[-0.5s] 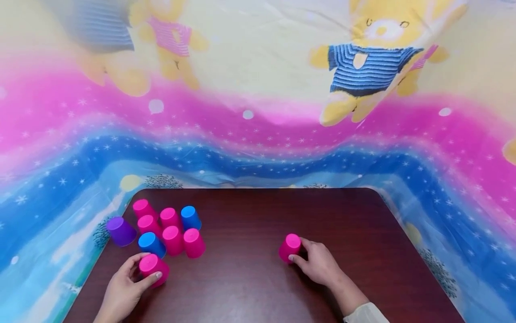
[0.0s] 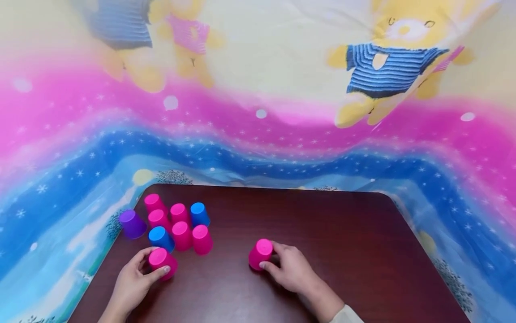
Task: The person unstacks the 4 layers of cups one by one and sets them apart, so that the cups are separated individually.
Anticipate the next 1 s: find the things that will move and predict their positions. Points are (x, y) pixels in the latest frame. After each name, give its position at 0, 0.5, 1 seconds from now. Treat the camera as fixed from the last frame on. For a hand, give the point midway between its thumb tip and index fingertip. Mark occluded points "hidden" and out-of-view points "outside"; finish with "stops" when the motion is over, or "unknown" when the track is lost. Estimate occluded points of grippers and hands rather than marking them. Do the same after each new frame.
pink plastic cup: (260, 254) (223, 260) (198, 264)
right hand: (266, 253) (227, 260) (204, 263)

